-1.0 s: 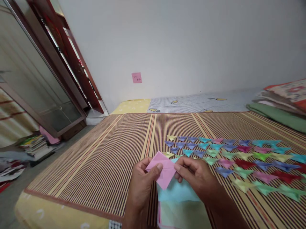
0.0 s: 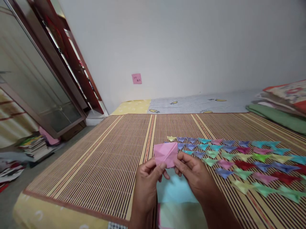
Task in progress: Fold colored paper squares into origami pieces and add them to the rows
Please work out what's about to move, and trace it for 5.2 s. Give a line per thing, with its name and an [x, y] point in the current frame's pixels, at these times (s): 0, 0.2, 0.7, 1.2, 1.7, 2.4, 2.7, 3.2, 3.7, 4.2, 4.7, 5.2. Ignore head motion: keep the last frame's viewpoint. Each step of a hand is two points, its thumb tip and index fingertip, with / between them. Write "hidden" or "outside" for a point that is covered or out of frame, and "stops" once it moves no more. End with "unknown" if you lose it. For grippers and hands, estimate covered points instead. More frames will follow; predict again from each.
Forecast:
pink origami paper: [166, 155] [167, 154] [163, 157] [160, 158] [166, 163] [164, 162] [163, 164] [164, 163] [168, 165] [169, 166] stops
left hand: [167, 162]/[169, 173] [165, 158]/[166, 166] [164, 159]/[164, 162] [161, 157]/[159, 157] [170, 163]/[169, 165] [160, 160]/[157, 147] [163, 160]/[161, 154] [164, 161]/[163, 156] [168, 162]/[165, 155] [168, 163]/[168, 161] [168, 164]/[168, 169] [169, 163]/[171, 167]
right hand: [172, 159]/[174, 168] [171, 160]/[170, 165] [165, 162]/[161, 164] [166, 163]/[161, 165] [170, 163]/[168, 164] [171, 165]/[163, 171] [167, 168]/[160, 174] [170, 163]/[166, 168] [172, 163]/[172, 170] [172, 162]/[174, 171] [171, 164]/[174, 172] [172, 162]/[174, 172]

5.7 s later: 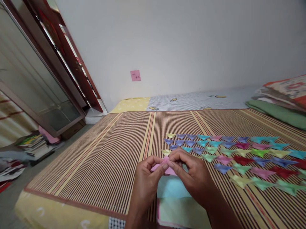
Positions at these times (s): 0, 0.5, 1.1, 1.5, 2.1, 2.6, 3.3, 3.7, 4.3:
pink origami paper: [165, 165] [163, 162] [162, 161] [160, 162] [168, 165] [170, 170] [167, 168] [169, 167] [171, 166]
left hand: [171, 162]/[168, 167] [163, 158]/[161, 165] [162, 156]/[160, 163] [160, 157]/[159, 164] [169, 161]/[167, 167] [173, 164]/[169, 170] [173, 168]/[165, 162] [170, 170]/[165, 159] [167, 163]/[171, 173]
right hand: [169, 160]/[171, 169] [172, 165]/[176, 171] [169, 164]/[172, 170] [169, 165]/[169, 177] [171, 159]/[170, 163] [171, 161]/[170, 169] [174, 159]/[173, 164] [175, 157]/[175, 162] [177, 156]/[177, 161]

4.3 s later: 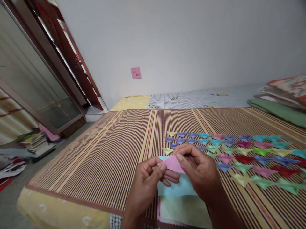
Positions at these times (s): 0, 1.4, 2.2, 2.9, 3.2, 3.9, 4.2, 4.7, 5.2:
pink origami paper: [173, 164] [161, 156] [166, 157] [169, 165] [167, 166] [161, 154] [162, 154] [170, 159] [169, 151]
left hand: [169, 161]/[173, 171] [163, 157]/[161, 166] [164, 158]/[164, 170] [170, 165]/[168, 164] [162, 158]/[159, 167] [156, 152]/[153, 162] [158, 150]/[157, 159] [164, 152]/[163, 158] [170, 154]/[169, 154]
right hand: [178, 154]/[178, 159] [163, 161]/[165, 170] [167, 163]/[170, 171] [166, 173]/[168, 178] [166, 169]/[171, 174] [166, 166]/[172, 173] [168, 165]/[174, 173] [171, 160]/[172, 163] [171, 154]/[170, 159]

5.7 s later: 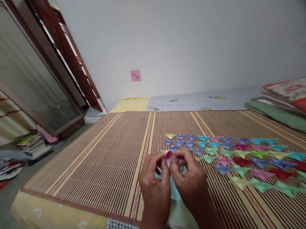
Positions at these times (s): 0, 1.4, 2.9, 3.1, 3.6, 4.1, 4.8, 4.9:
pink origami paper: [169, 158] [168, 160] [169, 163] [169, 165] [160, 166] [169, 167] [167, 166] [169, 165]
left hand: [164, 160]/[168, 157] [165, 161]/[165, 153] [163, 166]/[164, 153] [163, 167]/[166, 155] [159, 167]/[163, 154] [164, 165]/[166, 150] [160, 167]/[173, 159] [162, 168]/[175, 157]
right hand: [172, 156]/[172, 159] [171, 159]/[165, 160] [174, 160]/[166, 158] [174, 161]/[166, 159] [169, 164]/[160, 164] [175, 163]/[167, 159] [171, 158]/[170, 158] [172, 156]/[171, 157]

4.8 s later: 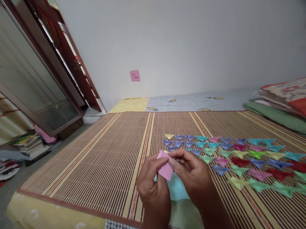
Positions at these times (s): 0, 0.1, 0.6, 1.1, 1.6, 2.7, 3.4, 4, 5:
pink origami paper: [165, 166] [167, 165] [170, 163] [174, 173] [172, 176] [168, 168] [166, 165] [159, 162] [164, 160]
left hand: [158, 168]/[171, 160] [160, 169]/[173, 157] [166, 155]/[174, 158] [174, 162]/[176, 176] [175, 164]/[174, 181] [164, 157]/[166, 167] [162, 155]/[162, 164] [159, 155]/[160, 162] [162, 158]/[162, 154]
right hand: [169, 158]/[168, 158] [170, 157]/[169, 157] [174, 154]/[173, 155] [171, 158]/[172, 166] [172, 162]/[169, 170] [171, 158]/[174, 168] [164, 164]/[172, 175] [162, 165]/[166, 178] [167, 155]/[163, 153]

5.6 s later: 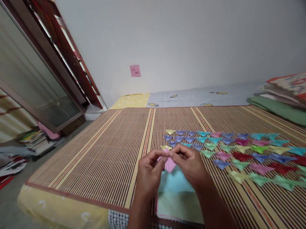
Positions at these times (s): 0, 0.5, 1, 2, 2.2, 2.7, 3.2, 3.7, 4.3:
pink origami paper: [169, 162] [167, 161] [165, 161] [163, 159] [163, 159] [164, 158] [170, 169] [169, 175] [171, 174]
left hand: [168, 156]/[169, 157] [164, 155]/[167, 152] [163, 159]/[165, 151] [162, 151]/[162, 155] [162, 151]/[161, 155] [161, 154]/[162, 157] [169, 163]/[168, 168] [172, 164]/[166, 169] [171, 160]/[165, 165]
right hand: [170, 152]/[172, 159] [172, 158]/[166, 153] [172, 159]/[170, 160] [167, 154]/[168, 158] [167, 153]/[168, 155] [168, 151]/[165, 152] [171, 160]/[174, 163] [168, 161]/[170, 166] [168, 158]/[170, 166]

